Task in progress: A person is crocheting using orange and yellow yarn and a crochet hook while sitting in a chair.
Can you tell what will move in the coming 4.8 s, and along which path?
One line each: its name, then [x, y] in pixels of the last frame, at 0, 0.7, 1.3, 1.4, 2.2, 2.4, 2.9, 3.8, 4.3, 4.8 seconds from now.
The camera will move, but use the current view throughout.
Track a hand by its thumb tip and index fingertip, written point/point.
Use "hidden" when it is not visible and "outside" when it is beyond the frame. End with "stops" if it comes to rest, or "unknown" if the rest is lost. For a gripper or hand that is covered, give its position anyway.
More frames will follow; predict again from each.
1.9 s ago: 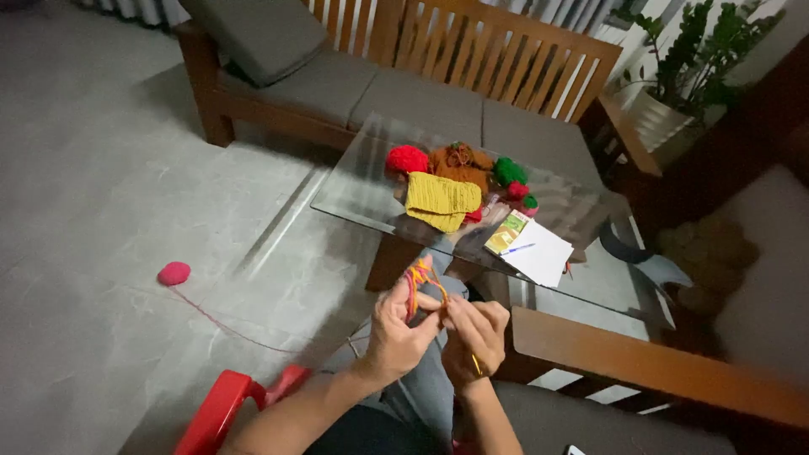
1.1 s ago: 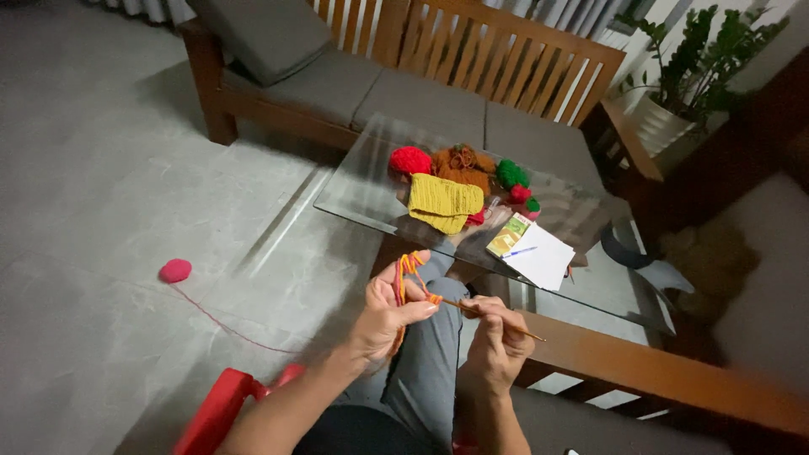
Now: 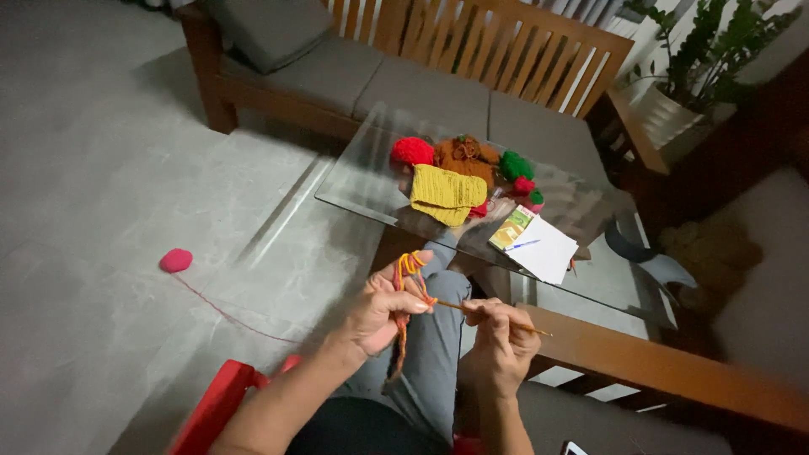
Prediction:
gold crochet hook: [493, 317] [502, 313] [494, 311] [491, 309] [494, 300] [497, 303] [495, 314] [493, 311] [493, 304] [482, 301]
left hand: [426, 308]/[433, 257] [439, 309]/[437, 257] [450, 312]/[444, 256] [450, 312]/[445, 261] [443, 305]/[438, 252] [440, 304]/[437, 251] [425, 307]/[437, 266] [432, 301]/[433, 261] [436, 305]/[440, 272] [445, 305]/[437, 266]
right hand: [499, 313]/[484, 310] [508, 311]/[496, 302] [494, 306]/[484, 305] [494, 307]/[482, 302] [505, 302]/[493, 295] [505, 304]/[493, 295] [503, 311]/[489, 306] [499, 310]/[493, 302] [508, 303]/[498, 300] [495, 300]/[480, 295]

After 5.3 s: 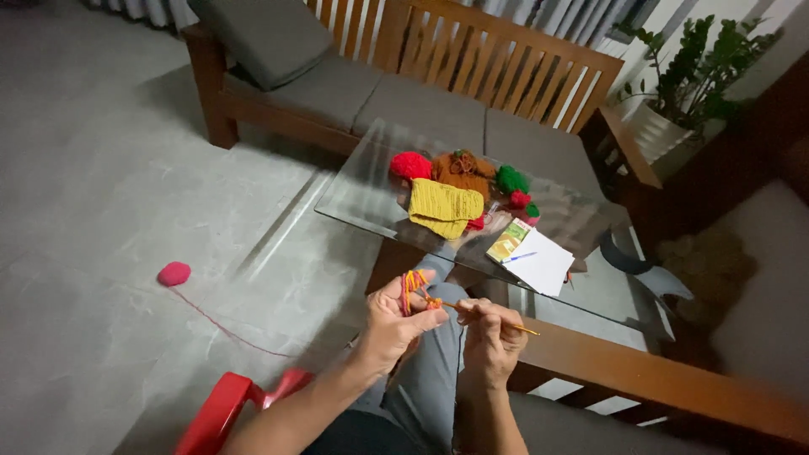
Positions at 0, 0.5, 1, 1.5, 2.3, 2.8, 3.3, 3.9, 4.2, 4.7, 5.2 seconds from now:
gold crochet hook: [484, 316] [489, 319] [480, 314] [482, 312] [510, 337] [480, 313] [489, 320] [484, 328] [496, 328] [489, 313] [480, 315]
orange and yellow yarn crochet piece: [431, 303] [421, 303] [429, 311] [460, 327] [488, 354] [457, 320] [442, 312] [443, 312] [441, 315] stops
left hand: [446, 315]/[435, 273] [431, 314]/[432, 278] [441, 322]/[443, 281] [422, 308]/[426, 301] [431, 295]/[425, 253] [453, 331]/[443, 248] [459, 320]/[441, 255] [457, 322]/[430, 248] [454, 324]/[434, 247] [448, 327]/[443, 267] [447, 328]/[440, 272]
right hand: [493, 319]/[479, 309] [496, 322]/[488, 314] [490, 312]/[476, 309] [496, 309]/[488, 309] [525, 328]/[513, 329] [494, 309]/[482, 308] [492, 321]/[483, 314] [478, 329]/[469, 318] [504, 328]/[486, 320] [506, 307]/[490, 309] [491, 311]/[478, 309]

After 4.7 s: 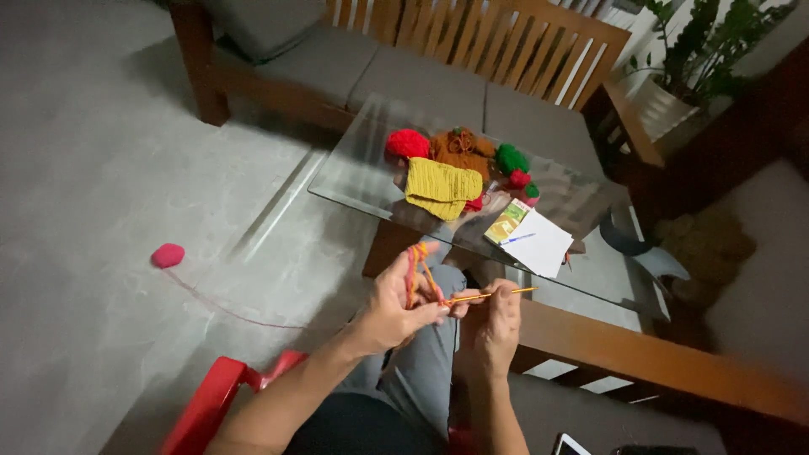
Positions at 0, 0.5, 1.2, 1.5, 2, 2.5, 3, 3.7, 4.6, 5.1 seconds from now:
gold crochet hook: [487, 294] [478, 296] [490, 299] [490, 301] [482, 314] [497, 299] [485, 298] [497, 294] [462, 327] [465, 339]
orange and yellow yarn crochet piece: [440, 302] [443, 300] [439, 310] [435, 309] [434, 302] [443, 297] [447, 301] [443, 303] [432, 285] [436, 285]
left hand: [445, 308]/[440, 248] [444, 309]/[437, 253] [427, 307]/[431, 259] [424, 300]/[429, 260] [415, 292]/[421, 267] [433, 293]/[427, 247] [438, 297]/[437, 250] [430, 296]/[434, 252] [420, 284]/[422, 252] [435, 290]/[424, 241]
right hand: [505, 288]/[488, 290] [489, 293]/[476, 290] [495, 294]/[481, 296] [490, 300]/[480, 298] [473, 311]/[470, 307] [501, 298]/[487, 298] [487, 300]/[469, 296] [502, 293]/[490, 291] [447, 314]/[459, 299] [453, 330]/[457, 318]

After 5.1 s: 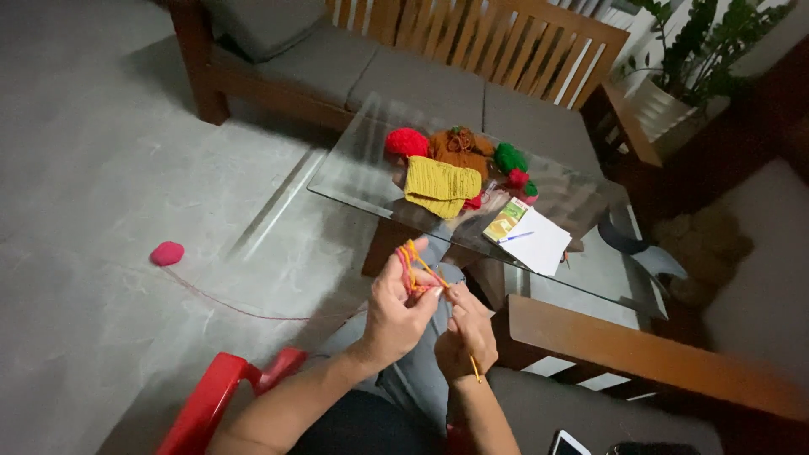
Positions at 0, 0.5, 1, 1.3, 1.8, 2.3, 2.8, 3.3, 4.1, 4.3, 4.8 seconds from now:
gold crochet hook: [465, 336] [487, 321] [496, 315] [483, 326] [493, 320] [485, 325] [483, 293] [494, 289] [492, 308] [488, 316] [477, 314]
orange and yellow yarn crochet piece: [436, 283] [432, 288] [440, 291] [434, 287] [444, 287] [436, 279] [439, 286] [466, 297] [449, 297] [443, 292] [441, 291]
left hand: [435, 288]/[424, 240] [438, 295]/[429, 245] [427, 286]/[426, 276] [422, 284]/[435, 259] [435, 285]/[429, 241] [423, 275]/[428, 262] [437, 290]/[440, 262] [402, 286]/[393, 287] [450, 302]/[440, 235] [448, 301]/[433, 230] [450, 301]/[421, 228]
right hand: [453, 328]/[457, 316] [486, 331]/[478, 309] [498, 315]/[487, 309] [474, 319]/[476, 312] [491, 316]/[484, 308] [481, 323]/[483, 318] [490, 293]/[479, 288] [515, 285]/[498, 285] [491, 306]/[473, 301] [482, 314]/[467, 304] [465, 312]/[458, 301]

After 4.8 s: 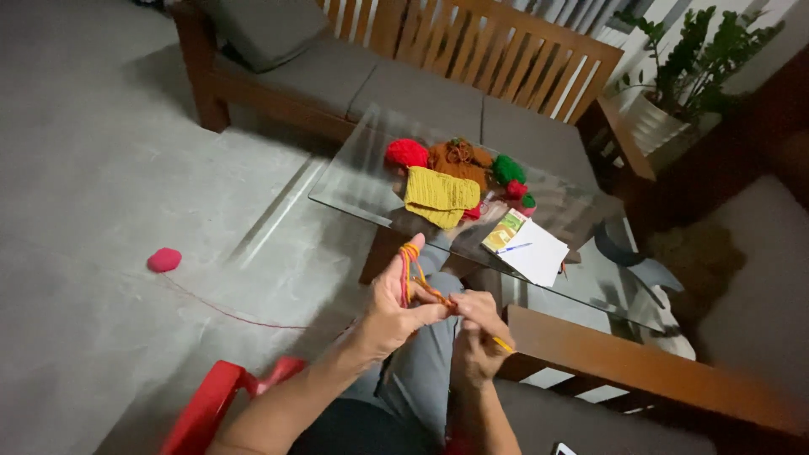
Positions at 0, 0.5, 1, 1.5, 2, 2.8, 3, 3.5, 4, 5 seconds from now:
gold crochet hook: [478, 324] [497, 332] [483, 331] [494, 322] [491, 329] [497, 312] [499, 315] [487, 339] [500, 317] [484, 311]
orange and yellow yarn crochet piece: [442, 301] [442, 296] [446, 304] [455, 304] [450, 310] [446, 303] [444, 300] [437, 302] [448, 337] [467, 322]
left hand: [451, 311]/[423, 238] [439, 296]/[437, 259] [452, 314]/[437, 250] [437, 303]/[434, 247] [455, 321]/[455, 264] [448, 311]/[419, 243] [446, 303]/[419, 242] [433, 299]/[432, 251] [445, 340]/[464, 293] [410, 309]/[395, 305]
right hand: [466, 322]/[459, 311] [497, 326]/[490, 318] [471, 330]/[466, 312] [490, 324]/[482, 313] [481, 326]/[475, 316] [513, 314]/[495, 306] [506, 316]/[496, 310] [481, 332]/[476, 320] [509, 308]/[500, 312] [500, 306]/[488, 305]

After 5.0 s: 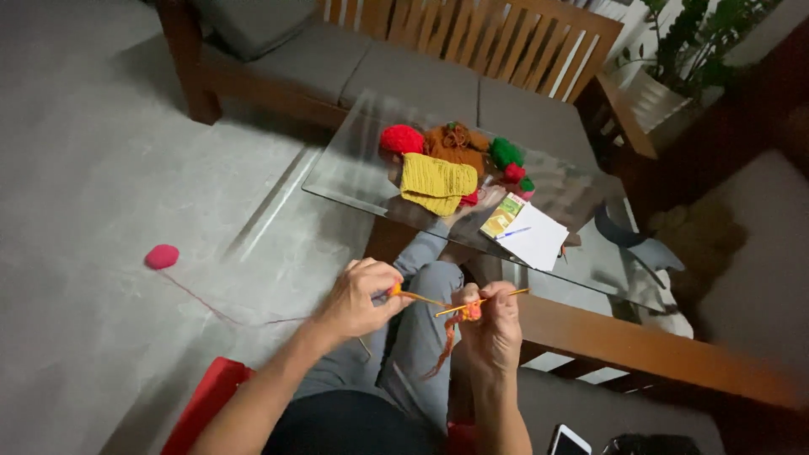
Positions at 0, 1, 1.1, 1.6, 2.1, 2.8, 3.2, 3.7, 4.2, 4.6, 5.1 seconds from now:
gold crochet hook: [482, 302] [460, 323] [465, 324] [483, 312] [482, 324] [478, 299] [485, 303] [489, 315] [484, 323] [485, 317] [488, 323]
orange and yellow yarn crochet piece: [465, 313] [444, 302] [439, 300] [429, 291] [418, 303] [435, 297] [425, 292] [429, 295] [429, 297] [433, 296] [417, 304]
left hand: [407, 301]/[392, 298] [442, 310]/[417, 238] [444, 307]/[410, 235] [431, 293]/[412, 234] [415, 305]/[422, 250] [433, 299]/[422, 241] [423, 292]/[413, 238] [427, 295]/[413, 235] [427, 301]/[408, 233] [427, 298]/[419, 246] [411, 303]/[424, 261]
right hand: [498, 297]/[486, 296] [447, 323]/[454, 315] [456, 326]/[448, 309] [485, 309]/[475, 301] [485, 323]/[474, 315] [484, 301]/[471, 293] [493, 302]/[481, 295] [493, 316]/[484, 307] [482, 326]/[480, 313] [487, 316]/[480, 308] [497, 324]/[487, 315]

